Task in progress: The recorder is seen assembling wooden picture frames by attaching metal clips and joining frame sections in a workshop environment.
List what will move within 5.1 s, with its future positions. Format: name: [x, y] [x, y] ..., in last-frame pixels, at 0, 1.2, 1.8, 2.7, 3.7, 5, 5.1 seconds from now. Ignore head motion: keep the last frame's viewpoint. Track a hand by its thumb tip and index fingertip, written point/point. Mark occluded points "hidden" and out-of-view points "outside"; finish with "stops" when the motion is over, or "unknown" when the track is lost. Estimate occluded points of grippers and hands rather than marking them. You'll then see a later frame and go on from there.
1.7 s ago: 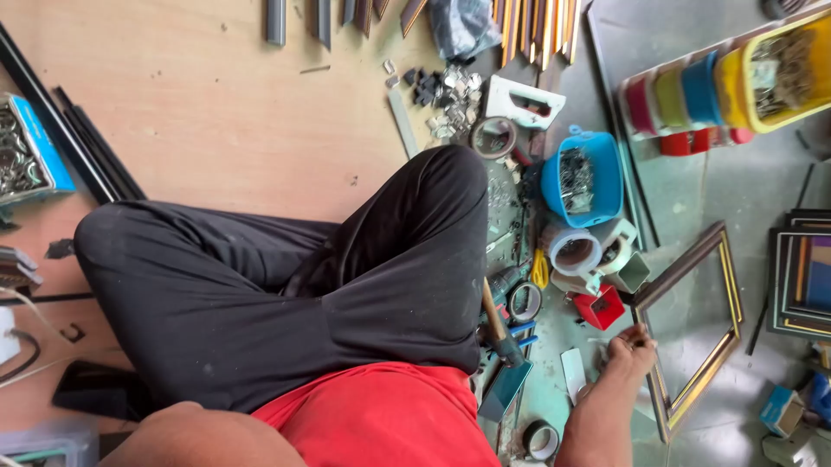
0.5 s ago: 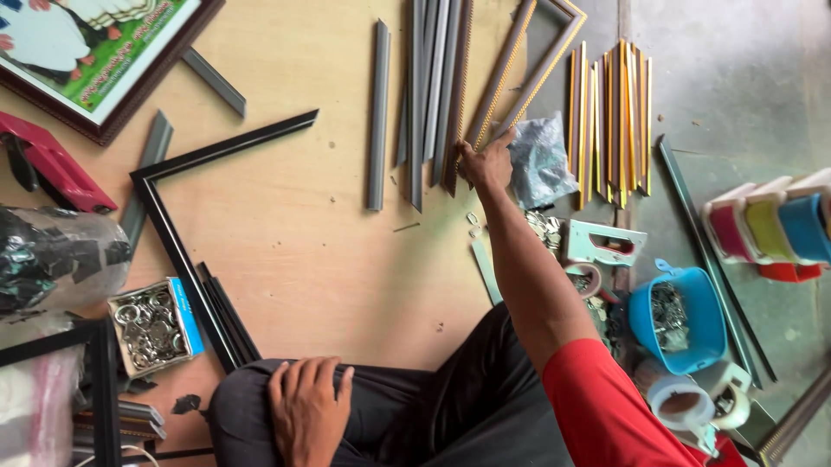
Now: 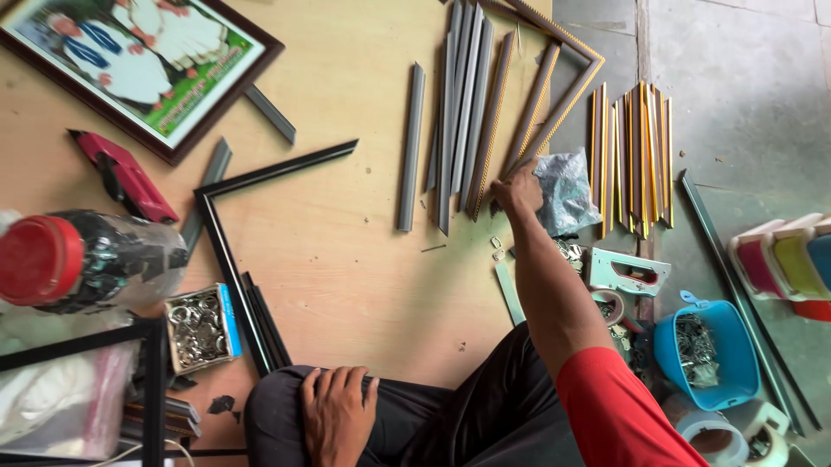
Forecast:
L-shaped brown frame section: [571, 80] [567, 409] outside [498, 346] [444, 378] [372, 353] [392, 360]
L-shaped brown frame section: [539, 78] [527, 340] outside hidden [272, 297] [277, 286] [288, 292]
left hand: [375, 382]/[362, 372] outside outside unknown
right hand: [495, 184]/[543, 158] [559, 396]/[638, 361] [640, 384]/[658, 359] [550, 304]/[551, 301] [546, 389]/[551, 359] [546, 361]/[546, 343] [549, 365]/[546, 349]

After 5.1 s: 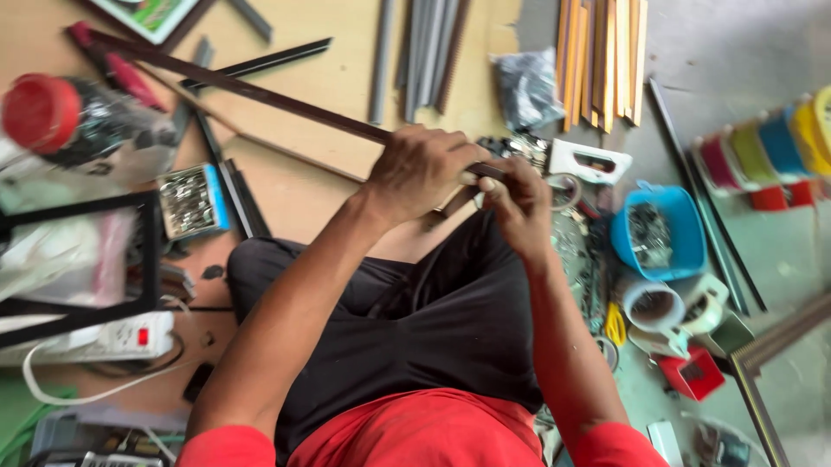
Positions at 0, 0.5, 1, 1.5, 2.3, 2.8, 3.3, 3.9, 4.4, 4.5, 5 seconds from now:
L-shaped brown frame section: [351, 176] [356, 178] [357, 177] [358, 178] [352, 185] [337, 188] [337, 183] [339, 183] [350, 178] stops
left hand: [479, 179]/[480, 158] [484, 184]/[483, 164] [484, 185]/[481, 163] [484, 186]/[484, 166] [479, 201]/[438, 174] [480, 160]/[492, 153] [487, 183]/[498, 159] [487, 179]/[501, 160] [485, 181]/[489, 164] stops
right hand: [485, 177]/[484, 168] [510, 165]/[507, 160] [509, 161]/[495, 161] [508, 162]/[492, 162] [503, 166]/[504, 151] [508, 167]/[500, 162] stops

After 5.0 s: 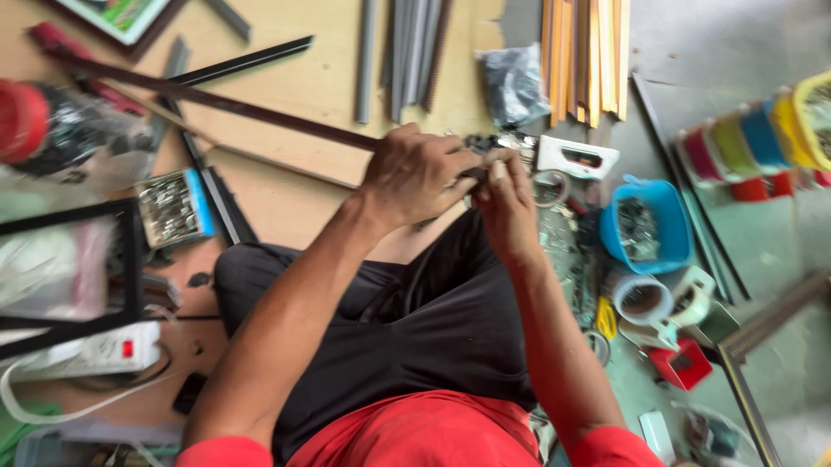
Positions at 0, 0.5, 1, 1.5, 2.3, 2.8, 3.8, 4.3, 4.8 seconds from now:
L-shaped brown frame section: [335, 182] [323, 190] [345, 193] [345, 192] [341, 179] [362, 162] [344, 179] [321, 185] [320, 184]
L-shaped brown frame section: [227, 104] [228, 104] [228, 94] [224, 94] [307, 125] [351, 132] [270, 119] [214, 111] [223, 114]
small metal nail: hidden hidden hidden hidden hidden hidden [545, 178] [450, 158] [452, 162]
left hand: [474, 181]/[471, 165] [471, 183]/[463, 161] [495, 195]/[443, 165] [496, 184]/[444, 166] [488, 171]/[432, 173] [476, 169]/[423, 176] [481, 172]/[424, 172] [485, 185]/[424, 173] [473, 179]/[429, 172]
right hand: [500, 165]/[489, 162] [476, 176]/[479, 158] [480, 170]/[483, 154] [468, 176]/[478, 163] [629, 212]/[624, 209] [622, 233]/[625, 226] [564, 181]/[557, 170] [467, 151]/[462, 156] [465, 159]/[466, 159]

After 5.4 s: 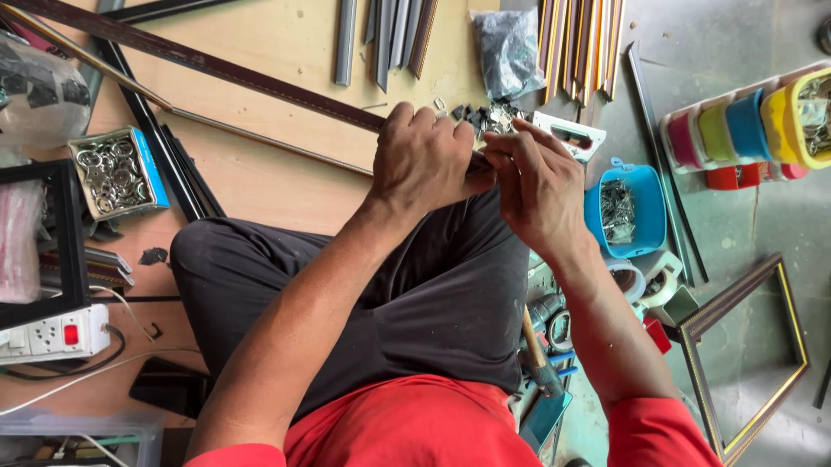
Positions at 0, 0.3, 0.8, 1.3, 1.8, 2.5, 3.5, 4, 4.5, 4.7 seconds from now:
L-shaped brown frame section: [208, 65] [208, 66] [254, 85] [222, 65] [226, 71] [229, 80] [218, 83] [212, 78] [220, 61] [298, 92]
wooden-handled hammer: [538, 353] [538, 353] [538, 353] [547, 295] [656, 185] [564, 182] [591, 194] [553, 182] [583, 210] [550, 298]
left hand: [505, 166]/[447, 155] [499, 163]/[451, 153] [513, 160]/[453, 150] [515, 157]/[456, 149] [519, 170]/[456, 157] [513, 182]/[453, 163] [512, 174]/[448, 156] [510, 175]/[447, 156] [507, 173]/[458, 138] [463, 139]/[466, 130]
right hand: [492, 151]/[493, 145] [481, 175]/[498, 103] [551, 193]/[587, 156] [541, 285]/[547, 269] [671, 240]/[683, 203] [618, 240]/[617, 203] [640, 253]/[632, 231] [603, 239]/[598, 194] [586, 252]/[594, 230] [550, 297]/[555, 278]

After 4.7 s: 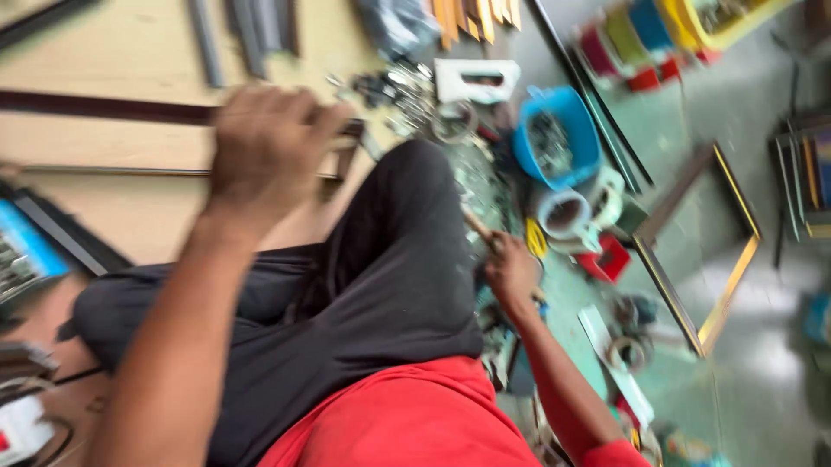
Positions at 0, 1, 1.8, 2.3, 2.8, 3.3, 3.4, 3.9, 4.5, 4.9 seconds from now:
L-shaped brown frame section: [175, 171] [346, 137] [183, 159] [178, 176] [156, 173] [190, 160] [194, 156] [122, 209] [163, 188] [140, 201]
L-shaped brown frame section: [117, 108] [210, 83] [133, 91] outside outside [171, 104] [189, 104] [118, 94] [140, 36] [148, 73]
small metal nail: hidden hidden [566, 164] [474, 128] [410, 122] hidden hidden hidden hidden hidden
left hand: [338, 117]/[337, 107] [354, 117]/[351, 102] [342, 124]/[327, 109] [331, 123]/[323, 121] [319, 120]/[319, 125] [342, 129]/[321, 124] [341, 130]/[323, 117] [317, 130]/[312, 121] [358, 114]/[340, 90] [350, 134]/[339, 117]
right hand: [496, 254]/[496, 233] [554, 140]/[562, 139] [579, 140]/[581, 147] [490, 131]/[484, 115] [429, 123]/[417, 108] [637, 192]/[632, 195] [647, 221]/[644, 223] [385, 273]/[382, 276] outside [394, 201]/[390, 205]

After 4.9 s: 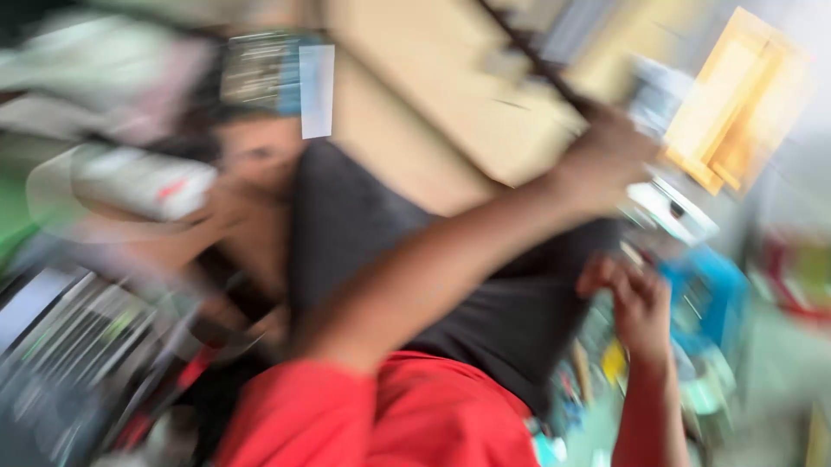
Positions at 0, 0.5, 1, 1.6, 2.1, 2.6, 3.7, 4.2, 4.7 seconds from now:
L-shaped brown frame section: [435, 127] [531, 121] [545, 123] [516, 129] [499, 129] [501, 127] [522, 125] [526, 129] [521, 119]
L-shaped brown frame section: [532, 54] [547, 59] [563, 62] [520, 20] outside [493, 12] outside outside outside
wooden-handled hammer: [582, 370] [582, 370] [582, 370] [582, 370] [582, 370] [582, 370] [589, 354] [738, 308] [822, 306]
small metal nail: hidden hidden [724, 300] [756, 259] [688, 188] [689, 188] hidden hidden hidden
left hand: [637, 194]/[639, 176] [640, 206]/[641, 158] [648, 199]/[644, 156] [647, 217]/[657, 142] [680, 223]/[620, 177] [684, 217]/[623, 179] [682, 216]/[623, 184] [690, 215]/[625, 186] [702, 223]/[625, 188]
right hand: [612, 266]/[598, 265] [710, 303]/[712, 299] [723, 301]/[725, 301] [771, 269]/[773, 250] [713, 190]/[705, 186] [708, 189]/[707, 187] [596, 330]/[609, 315] [755, 334]/[772, 314] outside

